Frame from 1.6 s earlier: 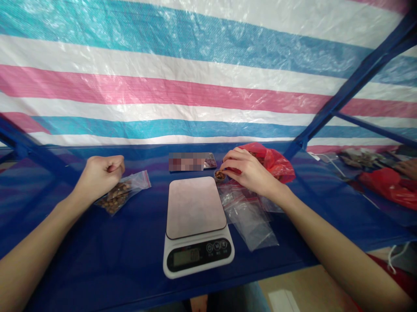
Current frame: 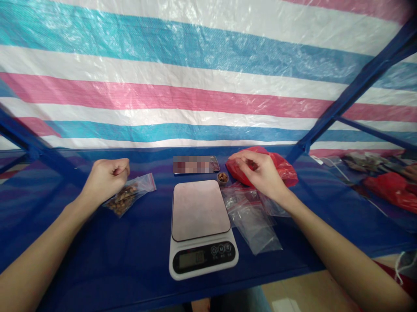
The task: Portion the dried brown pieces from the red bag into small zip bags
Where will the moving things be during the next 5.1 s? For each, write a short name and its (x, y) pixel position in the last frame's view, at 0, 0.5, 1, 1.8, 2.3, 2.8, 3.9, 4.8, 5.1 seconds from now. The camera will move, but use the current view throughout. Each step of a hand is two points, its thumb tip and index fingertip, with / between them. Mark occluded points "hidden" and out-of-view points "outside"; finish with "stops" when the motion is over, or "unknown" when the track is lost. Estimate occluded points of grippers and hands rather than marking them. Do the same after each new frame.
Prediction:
small clear plastic cup: (223, 179) (223, 179) (223, 179) (223, 179) (223, 179) (223, 179) (223, 178) (208, 165) (202, 191)
small clear zip bag: (255, 224) (255, 224) (251, 222) (226, 178) (186, 136) (191, 143) (175, 171) (170, 169) (168, 171)
left hand: (123, 172)/(113, 178) (128, 182)/(135, 182) (134, 181)/(140, 185) (188, 173)/(197, 159) (200, 136)/(207, 138) (195, 144)/(200, 143) (179, 165)/(181, 168) (171, 166)/(174, 163) (169, 170)/(172, 164)
right hand: (237, 160)/(229, 161) (239, 158)/(239, 154) (243, 216)/(236, 203) (233, 162)/(239, 167) (194, 132)/(189, 138) (204, 145)/(187, 148) (225, 183)/(216, 172) (206, 171)/(208, 159) (202, 198)/(201, 185)

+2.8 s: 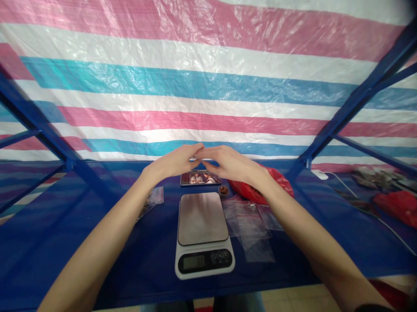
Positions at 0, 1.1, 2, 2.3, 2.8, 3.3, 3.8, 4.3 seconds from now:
small clear plastic cup: (223, 191) (224, 191) (209, 180) (204, 202) (205, 206) (205, 206) (205, 206) (202, 203)
small clear zip bag: (196, 162) (182, 184) (178, 182) (176, 183) hidden hidden hidden (175, 181)
left hand: (199, 161)/(203, 161) (185, 178)/(187, 181) (179, 179)/(181, 176) (177, 182)/(179, 176) (169, 179)/(170, 174) (167, 180)/(168, 174) (167, 177)/(169, 170) (179, 178)/(181, 176)
right hand: (206, 163)/(193, 165) (225, 196)/(218, 185) (208, 185)/(209, 175) (204, 209)/(203, 197) (213, 198)/(212, 186) (233, 178)/(231, 184) (216, 191)/(212, 182) (204, 209)/(201, 197)

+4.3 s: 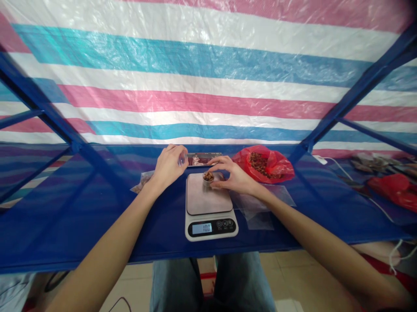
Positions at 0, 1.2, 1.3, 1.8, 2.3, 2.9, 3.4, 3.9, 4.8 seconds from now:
small clear plastic cup: (208, 181) (188, 159) (187, 158) (228, 163) hidden hidden hidden hidden hidden
small clear zip bag: (182, 160) (184, 162) (183, 161) (186, 163) (207, 163) (214, 167) (218, 171) (218, 171) (218, 164)
left hand: (185, 159)/(187, 157) (193, 165)/(192, 160) (194, 163)/(193, 159) (196, 151)/(190, 149) (213, 151)/(204, 156) (206, 154)/(205, 162) (215, 158)/(214, 166) (218, 161)/(217, 168) (198, 147)/(197, 152)
right hand: (209, 186)/(207, 175) (193, 157)/(185, 158) (191, 156)/(184, 158) (226, 166)/(230, 167) (215, 156)/(214, 164) (220, 156)/(223, 166) (218, 159)/(219, 166) (217, 161)/(217, 170) (222, 153)/(225, 165)

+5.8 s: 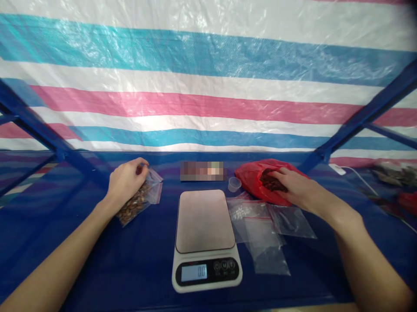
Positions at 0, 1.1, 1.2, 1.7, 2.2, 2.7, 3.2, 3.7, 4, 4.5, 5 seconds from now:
left hand: (146, 167)/(147, 167) (161, 174)/(168, 175) (162, 174)/(168, 176) (163, 177)/(171, 178) (164, 178)/(172, 180) (164, 178)/(171, 182) (153, 171)/(159, 175) (142, 169)/(147, 170) (144, 170)/(149, 171) (147, 171)/(152, 172) (148, 173)/(154, 174)
right hand: (276, 187)/(265, 177) (274, 169)/(270, 172) (276, 167)/(273, 171) (245, 176)/(241, 183) (237, 184)/(234, 189) (242, 180)/(233, 183) (267, 180)/(259, 182) (258, 180)/(249, 173) (257, 177)/(249, 175) (258, 177)/(253, 179) (259, 180)/(249, 176)

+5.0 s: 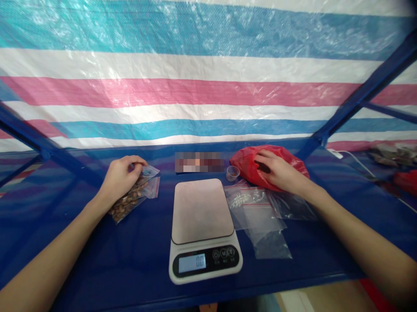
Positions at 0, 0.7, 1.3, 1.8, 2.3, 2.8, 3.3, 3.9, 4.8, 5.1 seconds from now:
right hand: (257, 167)/(246, 164) (258, 161)/(253, 165) (269, 154)/(263, 156) (264, 161)/(262, 164) (266, 153)/(267, 155) (231, 168)/(230, 171) (262, 147)/(259, 150) (258, 163)/(251, 165) (261, 156)/(255, 159) (265, 150)/(258, 152)

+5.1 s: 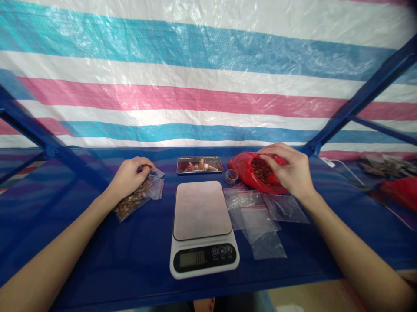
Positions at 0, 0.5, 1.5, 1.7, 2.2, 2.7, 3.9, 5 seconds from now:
left hand: (149, 168)/(154, 171) (150, 168)/(156, 171) (151, 169)/(156, 171) (151, 168)/(156, 171) (149, 168)/(155, 171) (150, 169)/(155, 172) (150, 168)/(156, 171) (139, 160)/(143, 158)
right hand: (262, 155)/(255, 157) (240, 171)/(230, 179) (232, 172)/(230, 172) (245, 162)/(239, 162) (256, 172)/(248, 169) (256, 165)/(253, 169) (234, 172)/(230, 179) (260, 163)/(252, 165)

